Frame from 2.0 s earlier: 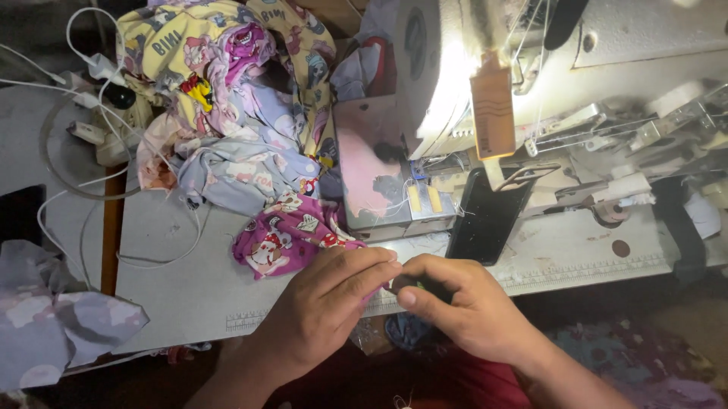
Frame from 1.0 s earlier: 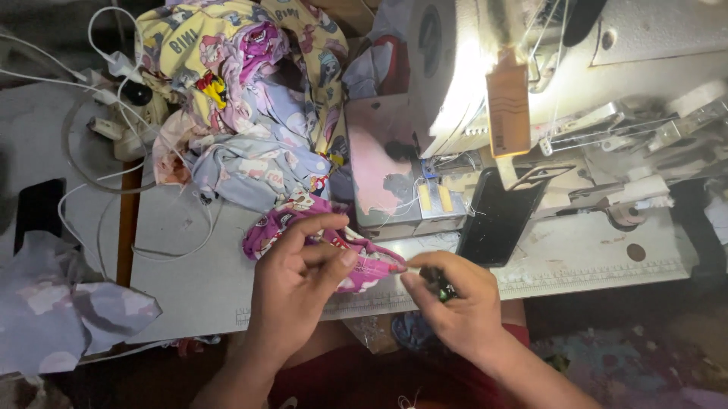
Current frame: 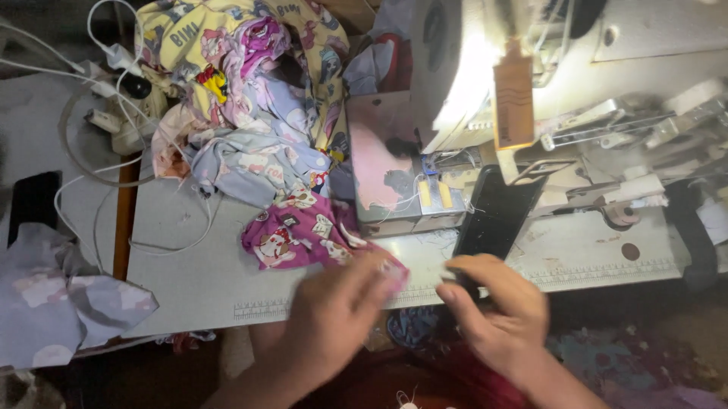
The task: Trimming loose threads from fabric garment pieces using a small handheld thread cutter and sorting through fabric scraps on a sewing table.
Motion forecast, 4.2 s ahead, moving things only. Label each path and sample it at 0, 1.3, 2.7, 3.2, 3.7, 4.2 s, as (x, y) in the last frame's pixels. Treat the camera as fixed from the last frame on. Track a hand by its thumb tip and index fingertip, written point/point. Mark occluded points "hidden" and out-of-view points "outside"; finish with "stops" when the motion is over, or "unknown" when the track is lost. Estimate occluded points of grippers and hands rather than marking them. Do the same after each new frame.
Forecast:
magenta cartoon-print garment: (313, 236) outside (377, 395) outside (352, 232) (384, 232)
green thread snips: (466, 282) (588, 245) stops
left hand: (393, 280)/(392, 266) (349, 366)/(360, 331) (316, 352)/(310, 341) (327, 377)/(314, 373) (363, 123)/(366, 133) (398, 129)/(410, 149)
right hand: (444, 287)/(447, 269) (425, 357)/(400, 332) (460, 392)/(466, 377) outside (388, 252)/(384, 248) (447, 272)/(440, 273)

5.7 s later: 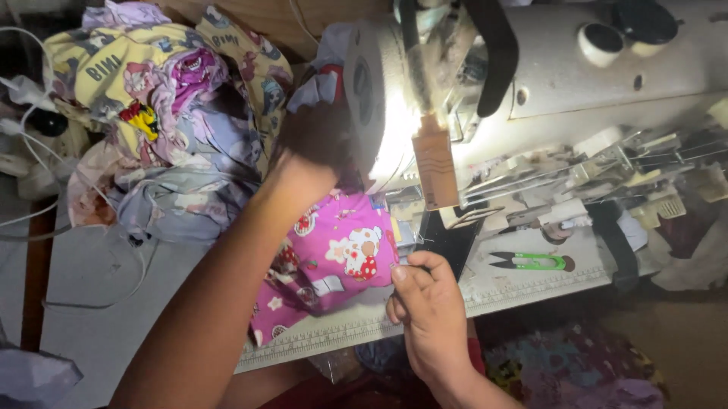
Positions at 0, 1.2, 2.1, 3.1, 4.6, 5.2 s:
magenta cartoon-print garment: (333, 252) (309, 271) (305, 279) (327, 283) (302, 272) (336, 233)
left hand: (342, 140)/(344, 139) (199, 327)/(219, 267) (200, 315)/(204, 330) (247, 345)/(251, 336) (192, 289)/(203, 299) (272, 228)/(279, 213)
right hand: (398, 271)/(410, 262) (395, 306)/(408, 299) (396, 311)/(408, 305) (408, 272)/(419, 266) (393, 290)/(411, 287) (407, 249)/(426, 270)

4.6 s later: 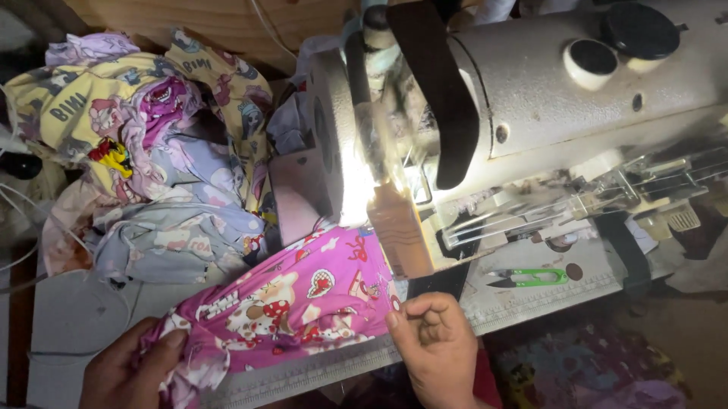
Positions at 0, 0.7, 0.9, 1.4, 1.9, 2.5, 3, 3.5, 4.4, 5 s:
magenta cartoon-print garment: (293, 304) (321, 268) (336, 269) (338, 262) (293, 237) (262, 268) (270, 286) (255, 306) (284, 335) (276, 337)
green thread snips: (529, 277) (529, 277) (529, 277) (529, 277) (529, 277) (525, 267) (324, 268) (338, 329) (314, 348) (322, 364)
left hand: (179, 331)/(192, 340) (252, 269)/(259, 253) (338, 222)/(329, 227) (331, 210)/(323, 232) (294, 194)/(293, 195) (308, 291)/(276, 287) (264, 293)/(264, 306) (281, 336)/(277, 353) (275, 348)/(284, 344) (271, 378)/(282, 374)
right hand: (390, 317)/(409, 313) (402, 273)/(423, 295) (560, 329)/(572, 338) (670, 314)/(678, 322) (529, 329)/(529, 313) (532, 274)/(528, 251) (318, 271)/(338, 265) (311, 316)/(308, 315) (305, 346)/(322, 329) (312, 368)/(325, 340)

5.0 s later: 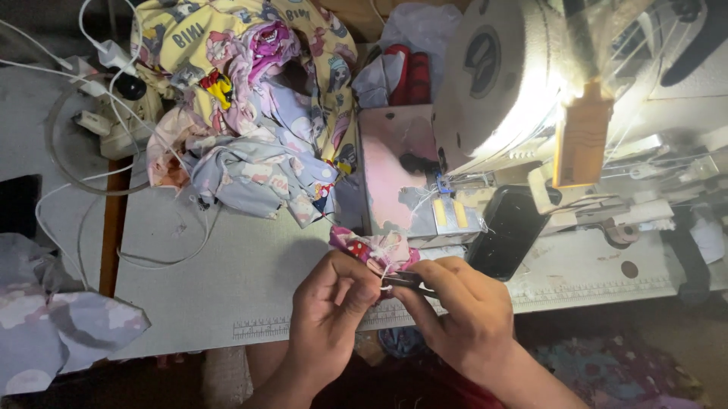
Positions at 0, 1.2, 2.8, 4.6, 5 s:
magenta cartoon-print garment: (373, 254) (365, 265) (384, 272) hidden hidden
green thread snips: (415, 283) (421, 302) (439, 294) (627, 253) (627, 253)
yellow BINI-print garment: (199, 43) (199, 43) (199, 43) (365, 390) outside
left hand: (370, 286)/(373, 289) (390, 308)/(381, 302) (400, 313)/(397, 309) (258, 379)/(284, 331) outside/(401, 408)
right hand: (397, 290)/(412, 268) (407, 313)/(416, 294) (441, 305)/(447, 291) (365, 310)/(318, 356) outside

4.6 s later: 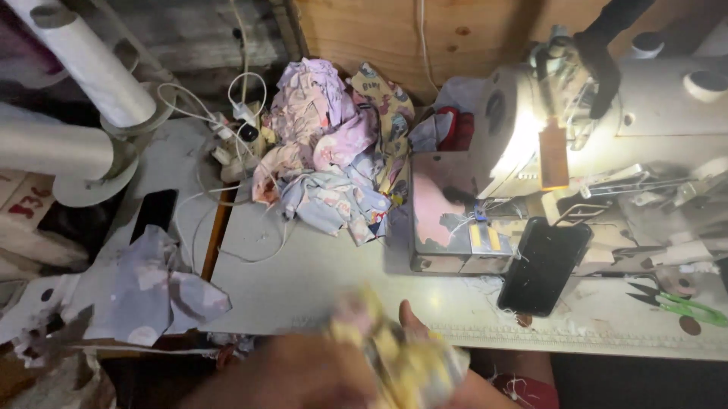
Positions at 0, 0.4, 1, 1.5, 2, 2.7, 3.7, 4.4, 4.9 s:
green thread snips: (678, 304) (678, 304) (678, 304) (678, 304) (678, 304) (615, 332) (658, 301) stops
yellow BINI-print garment: (392, 354) (435, 406) (365, 391) (351, 333) (349, 267) (359, 262) (356, 265) (360, 274) (365, 274)
left hand: (315, 323)/(338, 292) outside/(423, 395) (363, 382)/(350, 363) (340, 278)/(309, 259) (468, 319)/(465, 318) (478, 305)/(478, 305) (482, 342)/(477, 340) (438, 371)/(428, 369) (407, 354)/(385, 361)
right hand: (400, 313)/(357, 345) outside (406, 395)/(404, 381) (443, 376)/(444, 377) (557, 336)/(551, 328) (599, 333)/(593, 324) (566, 342)/(574, 329) (466, 363)/(461, 374) (448, 351)/(452, 373)

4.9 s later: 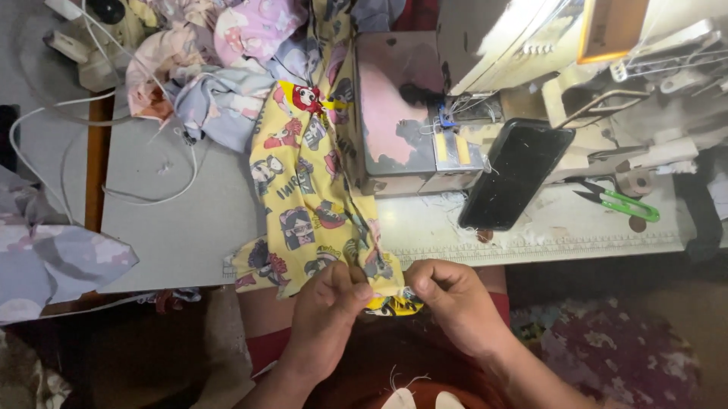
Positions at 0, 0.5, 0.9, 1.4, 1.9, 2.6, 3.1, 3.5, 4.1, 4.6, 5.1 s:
yellow BINI-print garment: (313, 199) (313, 195) (310, 194) (313, 196) (316, 199) (355, 184) (373, 175) (375, 177) (369, 165) (366, 156) (376, 169)
left hand: (370, 289)/(345, 299) (382, 299)/(387, 279) (360, 284)/(371, 272) (383, 304)/(382, 287) (369, 299)/(366, 290) (405, 84)/(394, 102) (426, 115)/(396, 123) (429, 101)/(414, 88) (408, 106)/(387, 107) (424, 78)/(416, 74) (428, 113)/(416, 117)
right hand: (415, 280)/(420, 301) (417, 281)/(422, 302) (413, 304)/(410, 291) (409, 297)/(404, 272) (423, 287)/(422, 273) (428, 173)/(429, 220) (455, 173)/(441, 192) (453, 169)/(449, 194) (449, 154)/(450, 141) (469, 176)/(475, 149) (469, 159)/(457, 132)

